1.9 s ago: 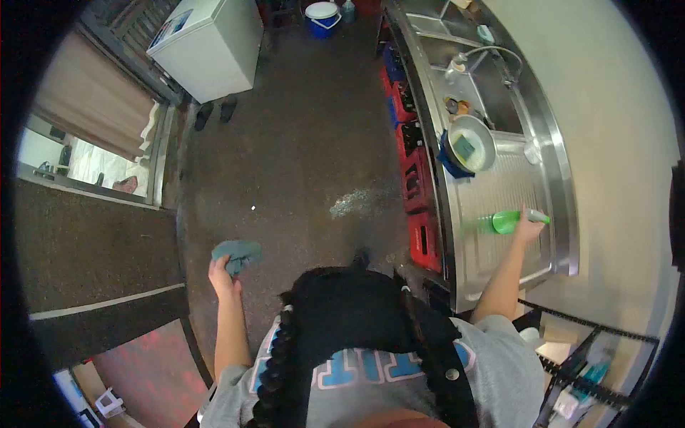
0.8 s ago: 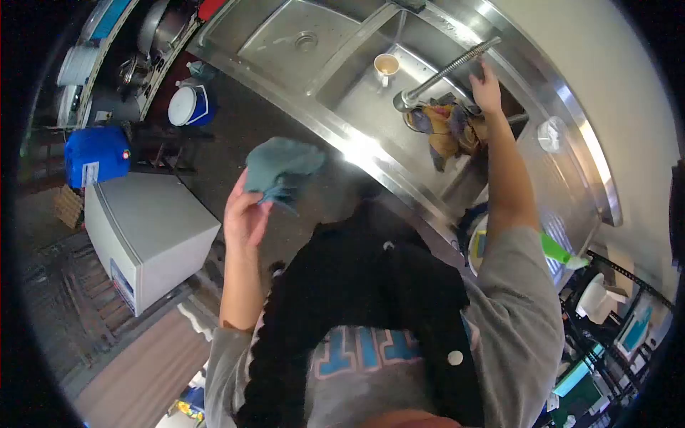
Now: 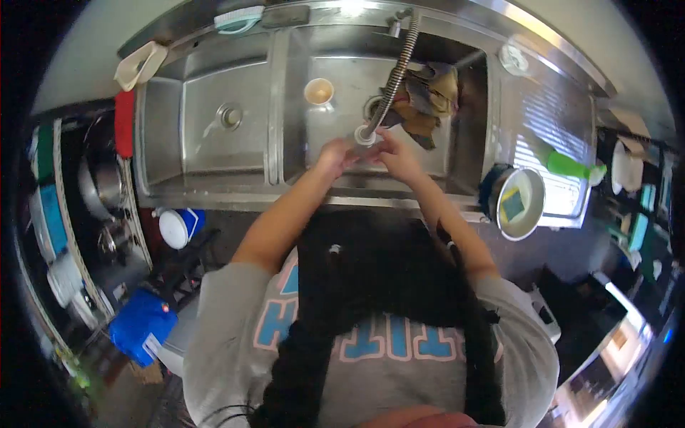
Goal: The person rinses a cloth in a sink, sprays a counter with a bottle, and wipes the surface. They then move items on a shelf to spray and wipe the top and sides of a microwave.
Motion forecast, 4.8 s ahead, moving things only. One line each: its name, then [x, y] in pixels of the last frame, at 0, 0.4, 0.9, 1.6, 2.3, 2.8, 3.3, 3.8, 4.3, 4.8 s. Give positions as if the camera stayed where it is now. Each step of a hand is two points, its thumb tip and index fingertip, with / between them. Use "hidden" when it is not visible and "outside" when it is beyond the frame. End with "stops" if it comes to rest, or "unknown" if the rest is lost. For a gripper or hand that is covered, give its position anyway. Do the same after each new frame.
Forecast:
blue-green cloth: [362, 153] [352, 144] [332, 142] [362, 175] [390, 166] [330, 134] [379, 132] [363, 145] [339, 134] [353, 138]
left hand: [353, 134]/[355, 134] [343, 137]/[342, 133] [329, 126]/[327, 124] [350, 160]/[356, 157] [359, 153]/[359, 139] [326, 116]/[342, 115] [368, 128]/[378, 133] [359, 123]/[369, 124] [336, 121]/[346, 122] [367, 127]/[370, 130]
right hand: [376, 151]/[368, 131] [352, 157]/[360, 145] [340, 142]/[346, 142] [368, 160]/[362, 155] [412, 154]/[412, 139] [355, 150]/[355, 136] [350, 131]/[358, 125] [374, 133]/[384, 123] [356, 145]/[364, 135] [343, 136]/[353, 125]

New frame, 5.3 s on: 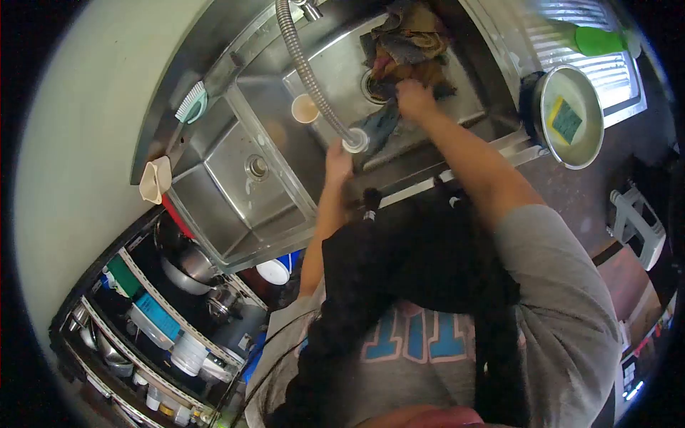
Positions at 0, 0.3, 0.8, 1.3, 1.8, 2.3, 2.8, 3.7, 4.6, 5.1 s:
blue-green cloth: [376, 128] [333, 156] [352, 143] [374, 142] [363, 157] [359, 147] [377, 130] [340, 161] [376, 127] [358, 125]
left hand: [355, 141]/[352, 133] [319, 146]/[329, 139] [343, 128]/[354, 125] [368, 120]/[369, 116] [338, 134]/[346, 126] [363, 137]/[369, 132] [368, 131]/[365, 122] [294, 148]/[293, 141] [354, 140]/[355, 120] [329, 116]/[347, 105]
right hand: [391, 95]/[397, 87] [369, 145]/[364, 125] [330, 175]/[332, 151] [367, 105]/[368, 105] [384, 150]/[377, 132] [334, 181]/[333, 153] [366, 102]/[376, 103] [381, 121]/[383, 117] [394, 129]/[383, 100] [370, 99]/[348, 83]

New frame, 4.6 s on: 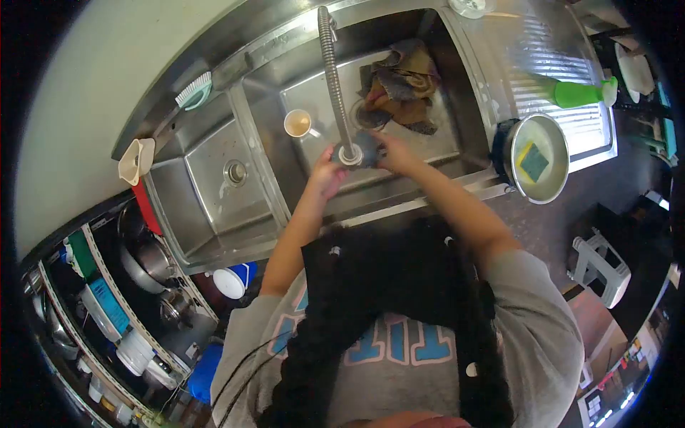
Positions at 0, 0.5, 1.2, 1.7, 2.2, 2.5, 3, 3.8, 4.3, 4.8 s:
blue-green cloth: [363, 150] [349, 144] [355, 154] [324, 161] [304, 176] [281, 183] [275, 202] [367, 222] [432, 236] [498, 297]
left hand: [340, 158]/[344, 141] [324, 131]/[343, 124] [326, 147]/[340, 135] [302, 152]/[304, 140] [291, 167]/[299, 172] [262, 163]/[280, 164] [323, 178]/[316, 184] [346, 62]/[325, 49] [340, 32]/[326, 31] [289, 113]/[265, 107]
right hand: [378, 154]/[374, 127] [364, 122]/[348, 105] [328, 42]/[322, 44] [349, 97]/[351, 95] [301, 150]/[293, 153] [275, 184]/[269, 177] [280, 218]/[278, 215] [334, 204]/[332, 201] [453, 235]/[452, 232] [512, 299]/[509, 294]

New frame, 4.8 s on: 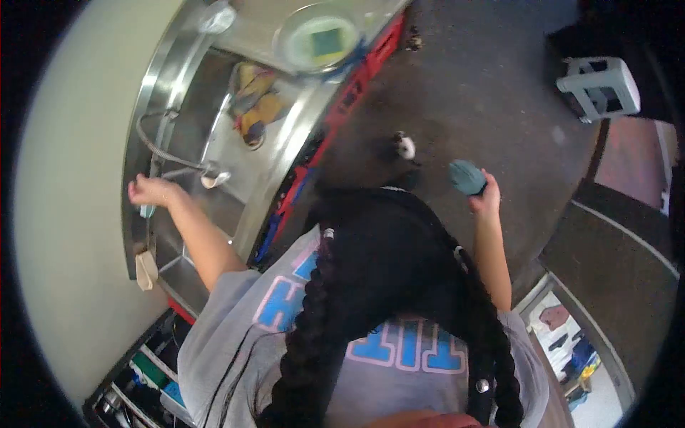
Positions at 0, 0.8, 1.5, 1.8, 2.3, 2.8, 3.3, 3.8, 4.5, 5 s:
blue-green cloth: [467, 178] [559, 229] [604, 158] [593, 48] [594, 11] [592, 10] [607, 27] hidden hidden hidden
left hand: [143, 170]/[137, 176] [547, 219]/[549, 212] [623, 151]/[622, 147] [607, 56]/[609, 52] outside unknown
right hand: [483, 166]/[478, 164] [558, 224]/[562, 225] [615, 166]/[621, 169] [612, 62]/[612, 67] unknown

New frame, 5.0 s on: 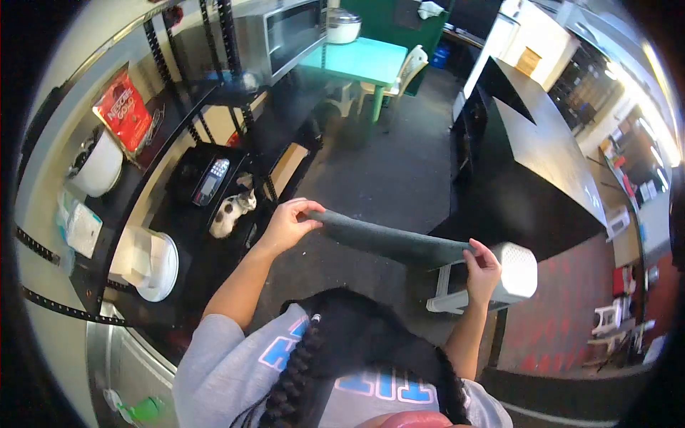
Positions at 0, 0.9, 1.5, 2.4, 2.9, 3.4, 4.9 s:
blue-green cloth: [391, 241] [378, 132] [264, 256] [165, 374] [127, 333] [122, 351] [125, 412]
left hand: [319, 223]/[323, 210] [344, 132]/[326, 142] [219, 304]/[220, 329] [130, 361]/[106, 367] [154, 350]/[144, 351] [142, 374]/[132, 369] [120, 421]/[114, 425]
right hand: [466, 250]/[471, 239] [452, 85]/[437, 85] [274, 177]/[264, 170] [129, 360]/[128, 366] [116, 334]/[114, 328] [106, 348]/[105, 340] [117, 380]/[112, 375]

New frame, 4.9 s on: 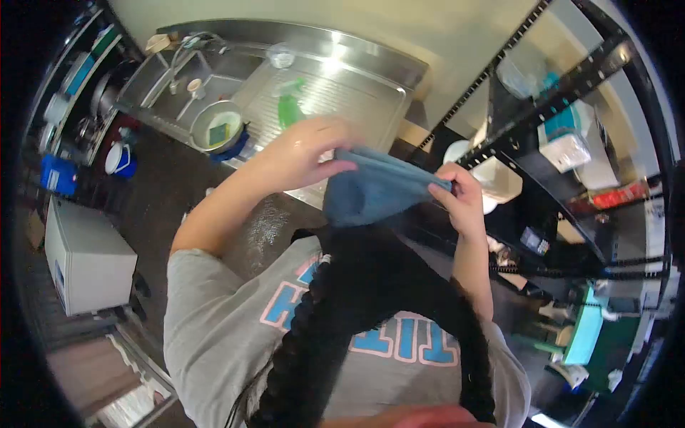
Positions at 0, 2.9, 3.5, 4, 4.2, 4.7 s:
blue-green cloth: [375, 187] [552, 417] [568, 420] [571, 419] [567, 422] outside
green spray bottle: [289, 108] [587, 357] [585, 379] [586, 383] [589, 385] [579, 416]
left hand: [349, 163]/[338, 146] [587, 359]/[588, 350] [583, 382]/[585, 378] [587, 384]/[587, 379] [589, 386]/[589, 381] [579, 424]/[579, 423]
right hand: [428, 186]/[438, 183] [558, 413]/[555, 415] [573, 414]/[573, 416] [576, 416]/[576, 415] [571, 419]/[570, 420] outside

